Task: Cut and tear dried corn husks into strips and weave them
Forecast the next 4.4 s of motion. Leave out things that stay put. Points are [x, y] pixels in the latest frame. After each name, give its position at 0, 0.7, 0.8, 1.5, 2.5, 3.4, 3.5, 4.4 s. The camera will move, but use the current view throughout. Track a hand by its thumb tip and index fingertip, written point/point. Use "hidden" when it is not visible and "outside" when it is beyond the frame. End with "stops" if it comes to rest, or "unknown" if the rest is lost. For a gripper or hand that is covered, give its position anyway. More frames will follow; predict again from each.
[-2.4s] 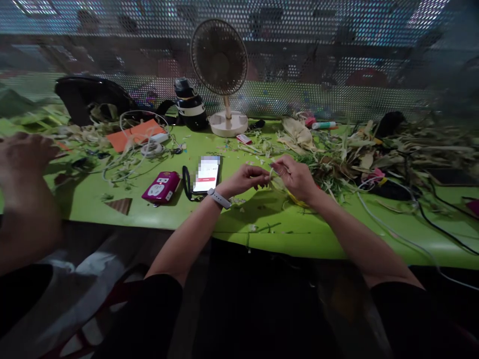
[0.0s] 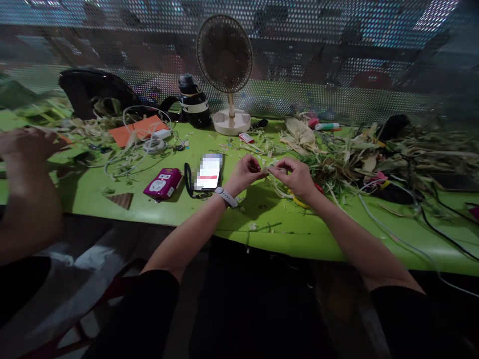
left hand: [272, 174]/[257, 166] [272, 178]/[260, 167] [271, 177]/[260, 166] [271, 179]/[264, 169] [270, 180]/[269, 170] [273, 178]/[270, 178] [274, 179]/[270, 179] [265, 173]/[264, 173]
right hand: [269, 169]/[275, 172] [270, 174]/[269, 175] [271, 173]/[271, 176] [272, 176]/[273, 181] [274, 173]/[273, 177] [275, 173]/[273, 176] [275, 174]/[273, 177] [277, 177]/[273, 178]

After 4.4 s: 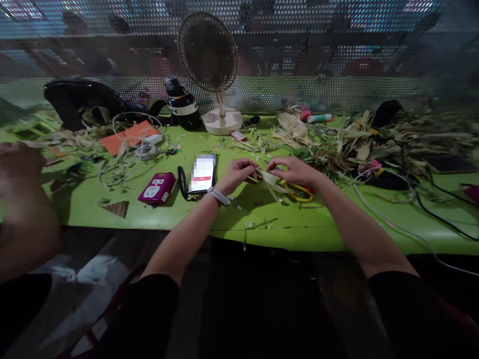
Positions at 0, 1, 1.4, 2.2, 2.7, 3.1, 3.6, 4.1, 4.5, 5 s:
pale green corn husk strips: [266, 177] [263, 165] [264, 166] [266, 167] [267, 170] [265, 175] [263, 174] [265, 178] [266, 180] [267, 183]
left hand: [257, 170]/[257, 170] [252, 164]/[246, 175] [254, 167]/[254, 175] [257, 167]/[258, 171] [268, 168]/[263, 170] [265, 166]/[259, 166] [264, 164]/[257, 160] [259, 161]/[254, 157] [270, 175]/[266, 179] [268, 178]/[265, 182]
right hand: [270, 173]/[267, 175] [274, 166]/[272, 165] [272, 172]/[269, 169] [267, 165]/[271, 163] [266, 163]/[266, 166] [266, 170]/[267, 167] [264, 173]/[266, 168] [266, 171]/[271, 168] [263, 169]/[269, 167] [268, 172]/[273, 174]

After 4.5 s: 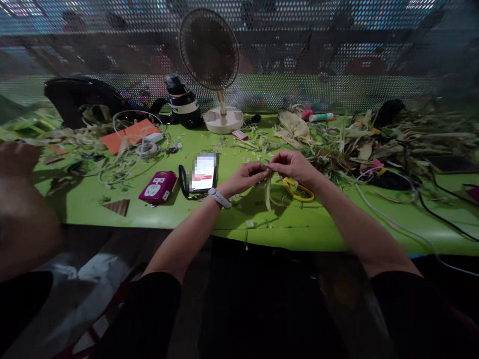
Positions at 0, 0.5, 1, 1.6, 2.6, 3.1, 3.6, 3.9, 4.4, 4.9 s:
pale green corn husk strips: [268, 179] [268, 182] [264, 166] [261, 165] [261, 168] [261, 170] [263, 174] [263, 175] [267, 182] [276, 182]
left hand: [272, 174]/[268, 178] [270, 177]/[266, 181] [263, 159]/[257, 166] [263, 158]/[261, 164] [260, 156]/[257, 161] [263, 158]/[263, 158] [264, 161]/[259, 168] [264, 161]/[264, 170] [271, 174]/[269, 178] [274, 180]/[273, 183]
right hand: [265, 168]/[271, 167] [270, 171]/[274, 173] [269, 163]/[272, 166] [264, 170]/[266, 174] [268, 182]/[274, 185] [265, 169]/[265, 167] [270, 159]/[274, 163] [272, 160]/[275, 162] [263, 158]/[269, 168] [264, 158]/[274, 163]

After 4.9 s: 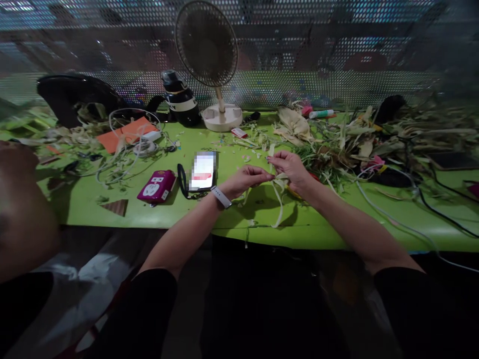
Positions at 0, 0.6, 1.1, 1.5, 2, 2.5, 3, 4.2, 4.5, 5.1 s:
pale green corn husk strips: [276, 181] [265, 161] [265, 164] [265, 164] [264, 167] [262, 166] [264, 166] [266, 163] [262, 161] [259, 166]
left hand: [274, 179]/[273, 181] [260, 156]/[259, 157] [261, 155]/[260, 157] [264, 156]/[261, 160] [266, 159]/[262, 162] [264, 156]/[259, 160] [264, 159]/[261, 162] [263, 154]/[263, 160] [263, 156]/[260, 159] [259, 151]/[258, 161]
right hand: [263, 156]/[274, 161] [267, 167]/[266, 169] [264, 165]/[266, 165] [264, 164]/[267, 162] [263, 167]/[269, 168] [262, 166]/[263, 166] [263, 165]/[264, 168] [265, 161]/[268, 166] [262, 161]/[267, 163] [256, 170]/[264, 174]

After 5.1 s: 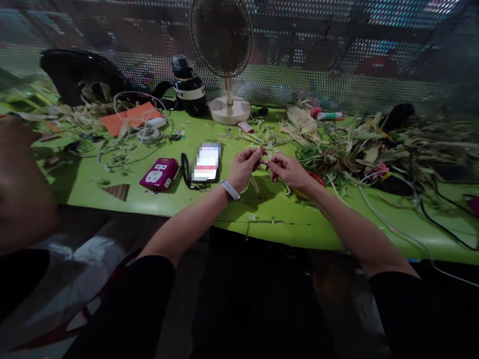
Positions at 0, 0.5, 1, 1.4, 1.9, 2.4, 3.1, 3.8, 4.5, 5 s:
pale green corn husk strips: [264, 162] [269, 165] [270, 169] [271, 175] [274, 178] [268, 160] [268, 157] [265, 160] stops
left hand: [266, 147]/[264, 156] [269, 150]/[266, 164] [276, 162]/[271, 169] [280, 169]/[274, 176] [281, 174]/[273, 181] [266, 151]/[265, 154] [263, 149]/[263, 152] [257, 140]/[264, 155] [264, 154]/[262, 149] [263, 145]/[263, 151]
right hand: [262, 165]/[269, 170] [278, 148]/[272, 158] [275, 154]/[281, 160] [278, 152]/[284, 157] [274, 159]/[280, 164] [271, 159]/[279, 167] [272, 156]/[278, 164] [278, 154]/[277, 158] [275, 157]/[273, 160] [268, 161]/[273, 166]

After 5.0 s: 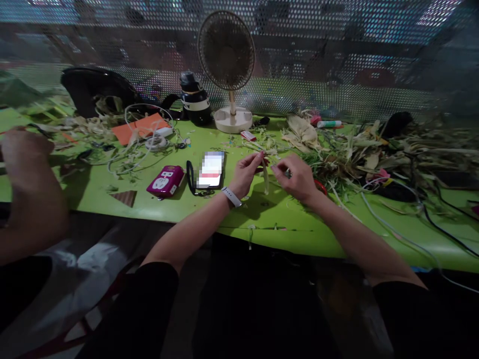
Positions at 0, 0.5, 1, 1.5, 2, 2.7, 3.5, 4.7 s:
left hand: [265, 152]/[265, 158] [272, 158]/[269, 158] [274, 161]/[271, 161] [272, 160]/[276, 159] [270, 158]/[269, 160] [274, 161]/[270, 166] [275, 160]/[272, 168] [269, 159]/[265, 163]
right hand: [271, 168]/[275, 172] [263, 178]/[268, 187] [262, 188]/[268, 196] [281, 165]/[280, 166] [272, 170]/[280, 162] [269, 174]/[274, 167] [278, 173]/[274, 173] [264, 179]/[266, 182]

